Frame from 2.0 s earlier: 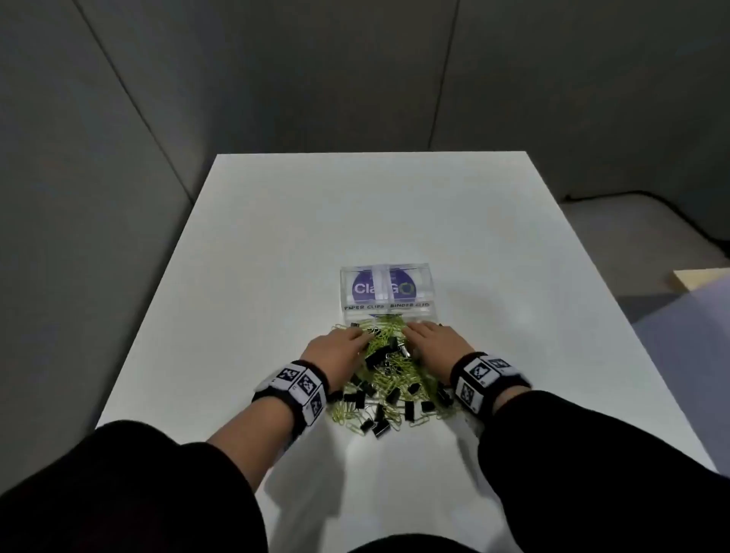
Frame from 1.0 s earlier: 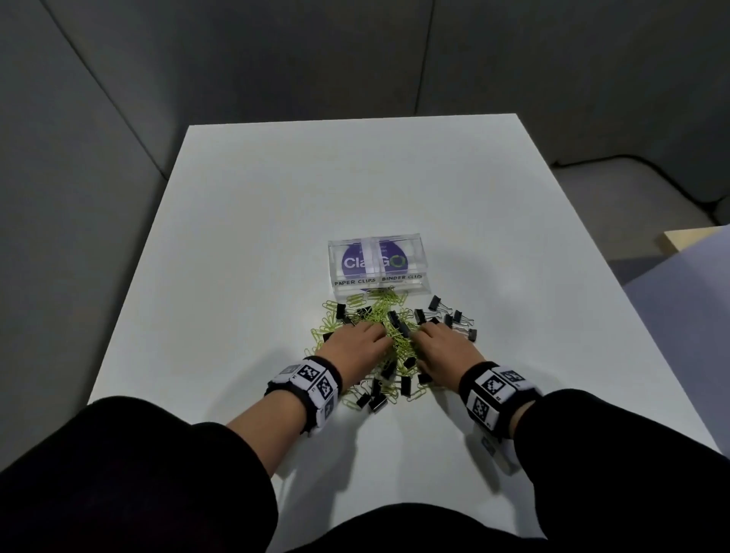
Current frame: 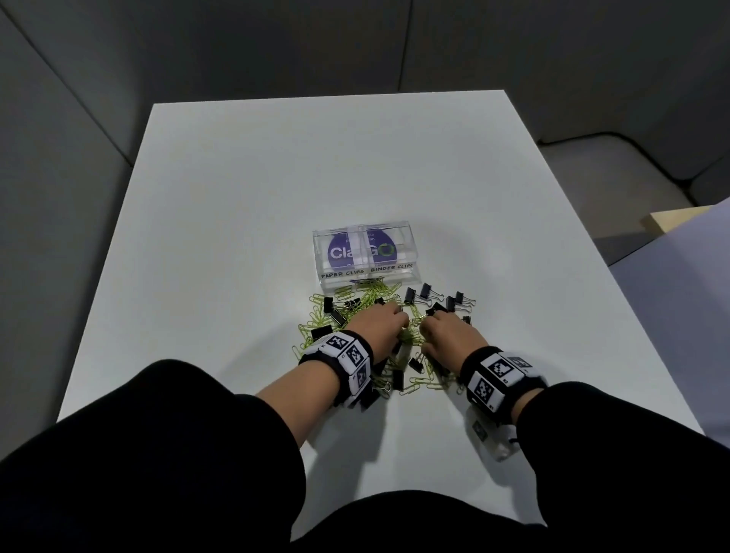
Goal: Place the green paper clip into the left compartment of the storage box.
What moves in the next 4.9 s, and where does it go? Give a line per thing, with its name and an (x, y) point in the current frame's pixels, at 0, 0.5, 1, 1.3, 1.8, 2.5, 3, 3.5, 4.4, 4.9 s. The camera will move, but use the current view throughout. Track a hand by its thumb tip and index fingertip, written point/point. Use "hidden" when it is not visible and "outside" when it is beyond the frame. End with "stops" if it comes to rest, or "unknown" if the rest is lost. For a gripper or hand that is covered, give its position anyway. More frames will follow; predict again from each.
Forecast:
left hand: (395, 333)/(404, 320) (382, 327)/(396, 317) (395, 312)/(405, 304) (381, 306)/(396, 294) (352, 319)/(339, 321) (350, 331)/(333, 328) (354, 339)/(337, 326) (347, 331)/(340, 319) (339, 307)/(328, 323) (332, 320)/(346, 311)
right hand: (421, 341)/(422, 329) (431, 333)/(426, 331) (432, 323)/(428, 319) (431, 311)/(417, 316) (395, 353)/(403, 315) (372, 354)/(390, 333) (378, 346)/(391, 344) (397, 346)/(392, 338) (376, 292)/(384, 294) (375, 298)/(356, 283)

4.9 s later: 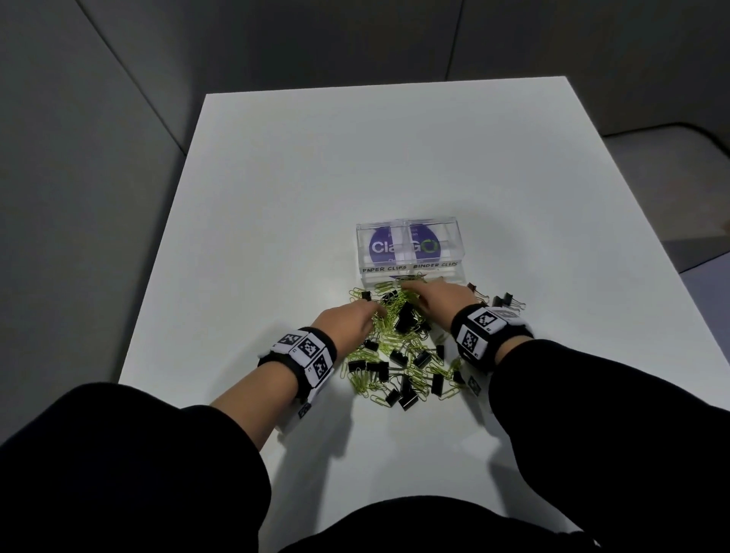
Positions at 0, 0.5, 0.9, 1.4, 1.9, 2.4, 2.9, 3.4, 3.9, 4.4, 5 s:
bunch of green paper clips: hidden (381, 323) (379, 318) (378, 274) (361, 238) (388, 241) (377, 255) stops
bunch of green paper clips: hidden (416, 311) (421, 315) (421, 248) (391, 230) hidden hidden hidden hidden hidden hidden
left hand: (373, 316)/(387, 307) (395, 330)/(379, 326) (387, 323)/(389, 322) (391, 274)/(376, 281) (368, 236)/(366, 244) (399, 240)/(399, 229) (404, 314)/(406, 294) (393, 322)/(386, 300) (374, 331)/(380, 314) (357, 311)/(362, 309) (342, 317)/(357, 312)
right hand: (416, 296)/(398, 279) (409, 318)/(416, 303) (430, 315)/(427, 323) (415, 251)/(423, 259) (391, 231)/(384, 225) (436, 278)/(427, 280) (436, 299)/(426, 289) (417, 327)/(431, 308) (423, 328)/(434, 321) (414, 330)/(395, 312) (412, 326)/(403, 304)

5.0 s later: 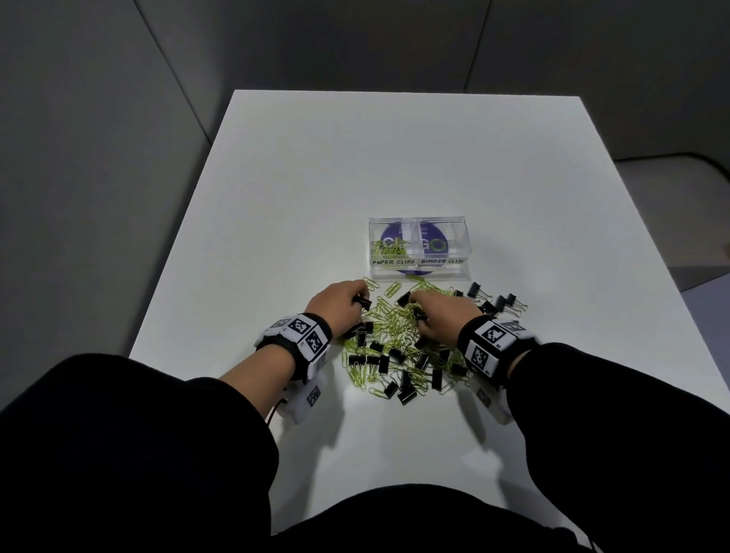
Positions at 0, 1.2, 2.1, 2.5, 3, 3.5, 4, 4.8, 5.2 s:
black binder clip: hidden hidden hidden hidden hidden (343, 254) (347, 266) (350, 273) (354, 277)
black binder clip: (363, 302) (370, 327) stops
left hand: (351, 303)/(365, 300) (357, 335)/(351, 318) (423, 331)/(412, 310) (419, 303)/(411, 297) (398, 275)/(380, 290) (357, 261)/(341, 270) (360, 278)/(362, 279) (344, 273)/(361, 263) (361, 291)/(362, 274)
right hand: (417, 318)/(409, 297) (461, 312)/(459, 306) (424, 317)/(424, 309) (425, 309)/(425, 298) (452, 305)/(461, 300) (461, 287)/(465, 283) (467, 284)/(461, 282) (465, 278)/(463, 272) (464, 278)/(462, 269)

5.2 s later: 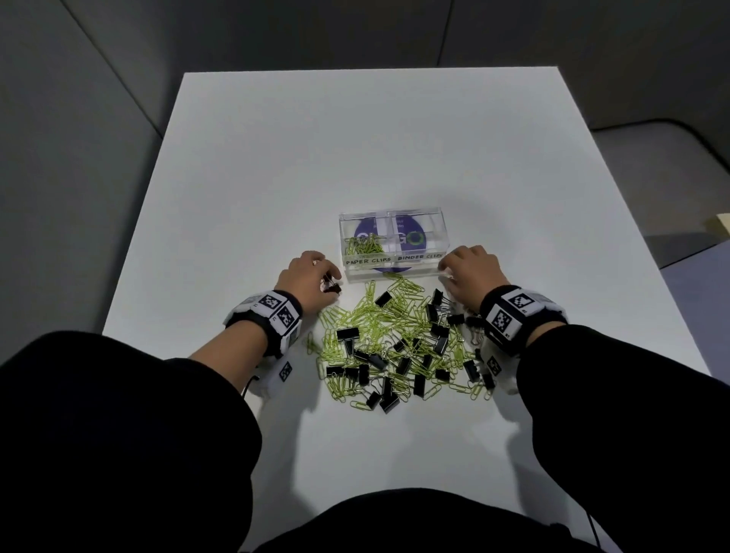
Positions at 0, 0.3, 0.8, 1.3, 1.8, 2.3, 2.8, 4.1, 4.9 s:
bunch of green paper clips: hidden hidden hidden hidden (366, 315) (371, 298) hidden (374, 303) (351, 213)
bunch of green paper clips: hidden hidden hidden hidden (401, 312) (405, 294) (415, 292) (404, 320) (367, 242)
black binder clip: (382, 299) (382, 299) (382, 299) (382, 299) (382, 299) (368, 304) hidden hidden (350, 306)
left hand: (335, 294)/(337, 276) (362, 287)/(360, 274) (374, 332)/(367, 303) (367, 332)/(361, 296) (369, 322)/(364, 309) (366, 296)/(366, 296) (380, 289)/(362, 312) (383, 306)/(370, 302) (352, 208)/(343, 208)
right hand: (443, 274)/(440, 264) (398, 297)/(378, 269) (406, 335)/(402, 290) (410, 332)/(407, 304) (401, 320)/(407, 303) (404, 297)/(408, 290) (397, 289)/(418, 301) (398, 321)/(406, 314) (374, 223)/(369, 213)

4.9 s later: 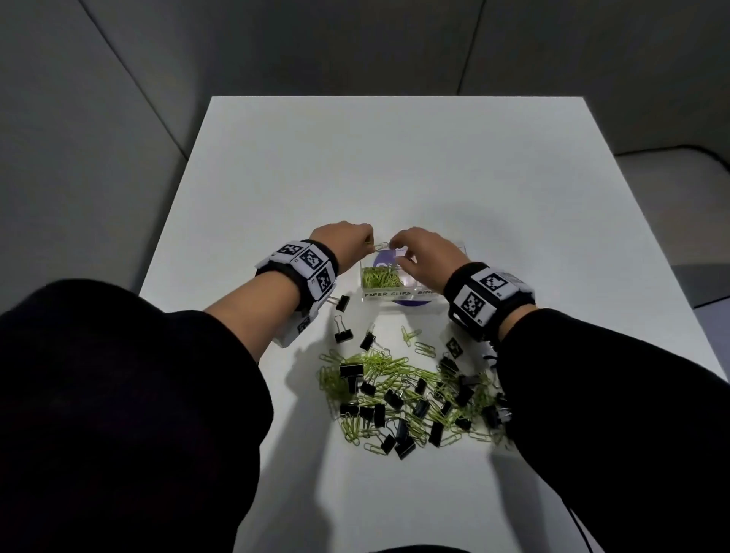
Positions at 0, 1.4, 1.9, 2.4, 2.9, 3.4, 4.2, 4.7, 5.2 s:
left hand: (373, 240)/(364, 239) (387, 368)/(396, 348) (386, 351)/(390, 347) (371, 339)/(387, 336) (385, 336)/(374, 341) (405, 374)/(405, 355) (392, 357)/(387, 348) (370, 337)/(357, 348) (331, 357)/(320, 357)
right hand: (395, 257)/(390, 245) (419, 368)/(418, 356) (423, 363)/(417, 346) (435, 345)/(424, 343) (434, 337)/(425, 349) (423, 373)/(417, 349) (424, 359)/(417, 352) (428, 335)/(428, 347) (426, 363)/(425, 358)

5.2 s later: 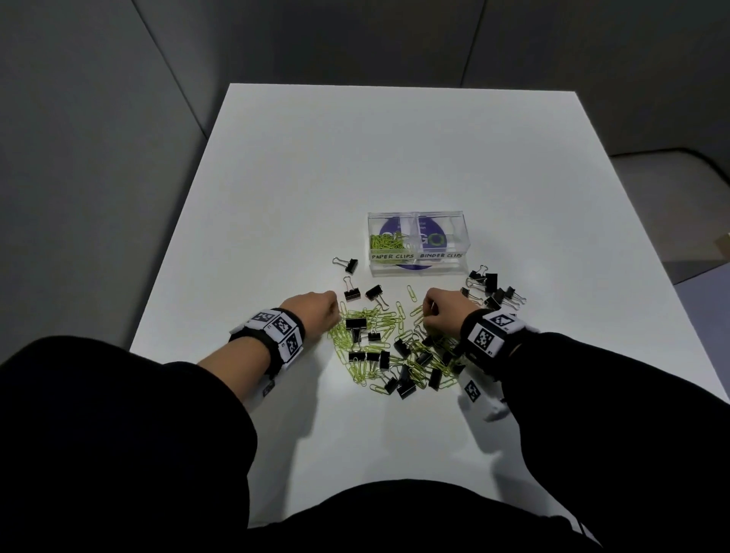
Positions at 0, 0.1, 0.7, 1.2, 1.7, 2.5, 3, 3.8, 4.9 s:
bunch of green paper clips: hidden hidden hidden hidden hidden (370, 321) (372, 324) (359, 231) (385, 242)
bunch of green paper clips: hidden hidden hidden hidden hidden (392, 322) (389, 324) (401, 221) (397, 242)
black binder clip: (356, 323) (356, 323) (356, 323) (374, 344) (418, 295) (449, 300) stops
left hand: (341, 310)/(331, 312) (335, 325)/(335, 316) (326, 323)/(334, 317) (337, 337)/(331, 336) (344, 301)/(353, 298) (371, 320)/(363, 314) (371, 325)/(361, 319) (364, 236)/(358, 233) (309, 334)/(323, 317)
right hand: (427, 317)/(426, 313) (427, 319)/(424, 313) (420, 305)/(417, 305) (379, 341)/(367, 330) (416, 295)/(419, 293) (395, 335)/(394, 312) (397, 323)/(394, 313) (400, 221)/(397, 217) (401, 324)/(397, 316)

